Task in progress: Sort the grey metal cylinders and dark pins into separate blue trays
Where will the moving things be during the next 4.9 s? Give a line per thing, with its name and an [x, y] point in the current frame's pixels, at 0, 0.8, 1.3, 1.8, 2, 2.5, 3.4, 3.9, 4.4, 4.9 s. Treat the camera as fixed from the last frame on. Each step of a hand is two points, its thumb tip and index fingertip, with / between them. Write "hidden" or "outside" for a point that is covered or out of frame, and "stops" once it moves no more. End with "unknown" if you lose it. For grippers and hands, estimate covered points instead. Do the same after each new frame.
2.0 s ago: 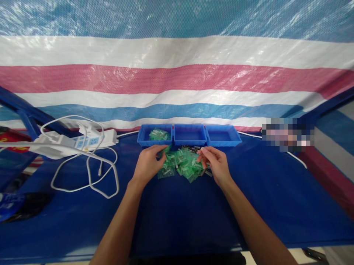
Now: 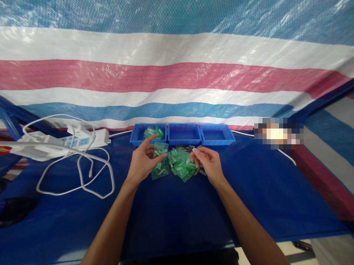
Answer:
small green plastic bag: [160, 151] [181, 153] [164, 137] [153, 133] [153, 133] [153, 133] hidden hidden hidden hidden
small green plastic bag: [160, 171] [160, 171] [160, 171] [159, 167] [156, 160] [174, 154] [159, 137] [152, 133] stops
left hand: [167, 154]/[159, 136] [177, 157]/[171, 149] [166, 145]/[166, 148] [163, 174]/[164, 158] [162, 166]/[161, 154] [178, 162]/[178, 156] [158, 142]/[157, 144] [172, 157]/[169, 147] [171, 159]/[174, 150] [170, 153]/[172, 149]
right hand: [193, 149]/[191, 156] [187, 155]/[187, 157] [195, 148]/[191, 150] [195, 147]/[190, 152] [194, 148]/[190, 153] [185, 156]/[184, 152] [189, 153]/[189, 157] stops

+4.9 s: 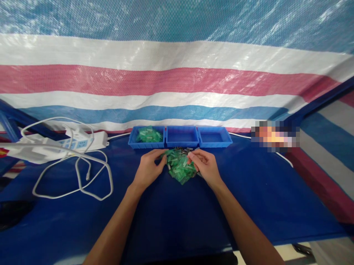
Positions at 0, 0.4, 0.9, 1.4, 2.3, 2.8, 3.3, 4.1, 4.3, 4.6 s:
small green plastic bag: [174, 157] [178, 156] [165, 140] [159, 138] [149, 136] [149, 136] [149, 136] hidden hidden hidden
small green plastic bag: hidden hidden hidden [174, 160] [186, 160] [175, 155] [170, 142] [149, 136] stops
left hand: [168, 156]/[170, 151] [174, 159]/[173, 151] [163, 153]/[163, 157] [158, 157]/[161, 158] [170, 157]/[173, 154] [169, 151]/[170, 152] [158, 147]/[160, 147] [174, 161]/[176, 158] [187, 173]/[189, 159] [184, 171]/[189, 158]
right hand: [188, 153]/[188, 158] [181, 162]/[181, 164] [171, 144]/[167, 140] unknown

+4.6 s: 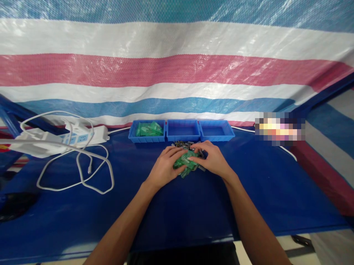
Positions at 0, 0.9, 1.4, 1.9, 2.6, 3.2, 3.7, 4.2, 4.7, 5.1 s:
small green plastic bag: [186, 158] [183, 148] [178, 148] [151, 129] [151, 129] [151, 129] [151, 129] hidden hidden hidden
small green plastic bag: hidden hidden hidden [181, 156] [182, 158] [183, 154] [177, 151] [150, 131] [154, 129] [154, 129]
left hand: [185, 165]/[189, 152] [178, 152]/[179, 151] [173, 149]/[172, 153] [147, 136]/[145, 141] [173, 154]/[176, 151] [181, 159]/[181, 149] [172, 149]/[173, 150] [145, 140]/[149, 141] [167, 155]/[167, 152] [178, 172]/[182, 160]
right hand: [190, 158]/[190, 149] [189, 148]/[189, 145] [190, 146]/[190, 141] [193, 143]/[193, 142] [188, 158]/[188, 147] [189, 152]/[188, 146] [180, 151]/[181, 145] [157, 130]/[155, 128] [174, 137]/[170, 135] [197, 140]/[193, 141]

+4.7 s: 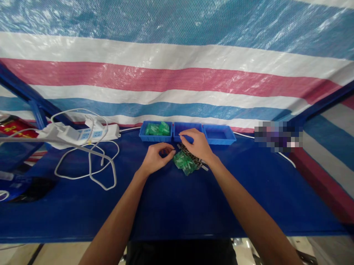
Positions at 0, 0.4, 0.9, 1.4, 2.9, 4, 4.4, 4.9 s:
small green plastic bag: [181, 160] [183, 162] [177, 147] [180, 150] [165, 128] [165, 128] [165, 128] hidden
small green plastic bag: [189, 168] [189, 168] [189, 168] [189, 168] [189, 169] [184, 153] [175, 139] [163, 129]
left hand: [175, 152]/[175, 150] [184, 168]/[188, 158] [174, 143]/[174, 143] [176, 144]/[176, 144] [189, 172]/[188, 156] [181, 151]/[177, 140] [164, 140]/[163, 137] [152, 137]/[154, 138]
right hand: [182, 136]/[178, 135] [202, 141]/[198, 142] [189, 144]/[188, 138] [181, 151]/[181, 147] [205, 142]/[202, 141] [188, 151]/[189, 144] [174, 138]/[176, 137] [161, 129]/[162, 130]

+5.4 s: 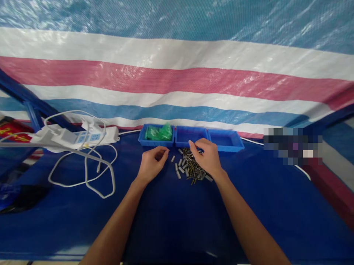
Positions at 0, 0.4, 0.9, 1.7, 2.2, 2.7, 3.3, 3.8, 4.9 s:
grey metal cylinder: [173, 158] [173, 158] [179, 152] [186, 157] [187, 160] [193, 148] [200, 137] stops
grey metal cylinder: hidden hidden hidden hidden hidden hidden [177, 166] [175, 157] [196, 138]
left hand: [169, 153]/[169, 152] [176, 160]/[177, 156] [180, 153]/[178, 150] [185, 160]/[181, 155] [185, 159]/[185, 156] [173, 161]/[187, 153] [176, 158]/[180, 153] [175, 151]/[175, 149] [181, 159]/[185, 153]
right hand: [191, 143]/[195, 155] [208, 149]/[212, 164] [202, 154]/[204, 164] [191, 163]/[188, 153] [188, 162]/[187, 158] [200, 148]/[200, 141] [204, 149]/[203, 145] [196, 154]/[195, 149] [198, 149]/[197, 143]

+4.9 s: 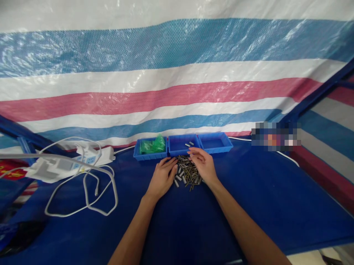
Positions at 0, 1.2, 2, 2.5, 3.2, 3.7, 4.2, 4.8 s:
left hand: [176, 167]/[180, 161] [176, 168]/[174, 160] [171, 165]/[175, 160] [172, 161]/[174, 162] [172, 165]/[173, 167] [178, 164]/[180, 163] [181, 165]/[184, 164] [173, 165]/[185, 159]
right hand: [190, 155]/[189, 149] [183, 166]/[181, 160] [202, 150]/[202, 148] [202, 153]/[200, 150] [198, 155]/[196, 152] [193, 160]/[190, 156] [186, 165]/[184, 162] [208, 148]/[209, 144]

